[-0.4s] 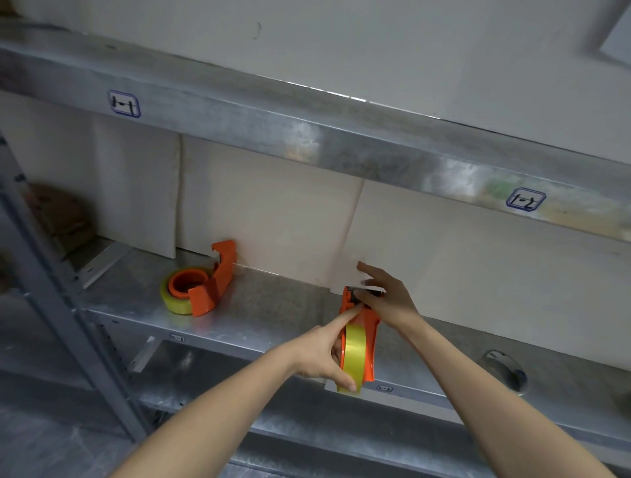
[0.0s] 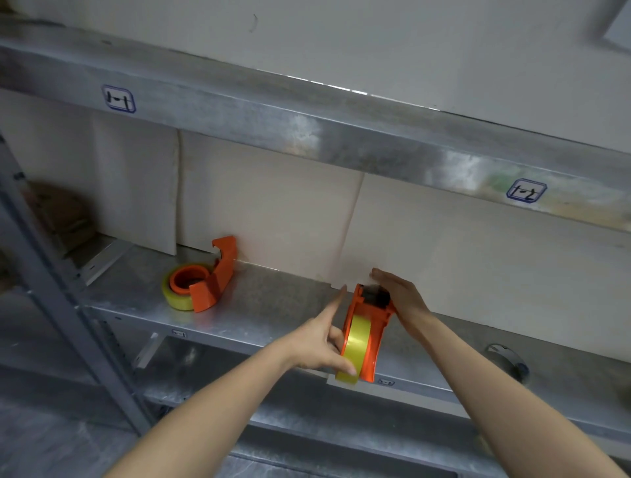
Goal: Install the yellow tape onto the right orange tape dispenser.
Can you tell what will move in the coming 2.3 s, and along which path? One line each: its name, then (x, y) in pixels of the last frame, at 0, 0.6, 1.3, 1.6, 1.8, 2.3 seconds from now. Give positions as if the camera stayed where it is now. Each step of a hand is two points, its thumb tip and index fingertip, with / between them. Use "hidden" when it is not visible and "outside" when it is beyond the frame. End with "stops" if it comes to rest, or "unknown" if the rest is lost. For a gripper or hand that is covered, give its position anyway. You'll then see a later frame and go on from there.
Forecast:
orange tape dispenser with yellow tape roll: (362, 335) (367, 337) (367, 338) (369, 343) (369, 339) (353, 318)
left hand: (359, 374)/(345, 286) (356, 365)/(343, 285) (351, 357)/(343, 286) (348, 350)/(352, 298) (350, 343)/(360, 312) (332, 353)/(329, 299)
right hand: (371, 276)/(369, 275) (394, 282)/(369, 299) (371, 332)/(395, 287) (368, 356)/(392, 302) (368, 341)/(399, 298) (346, 311)/(399, 266)

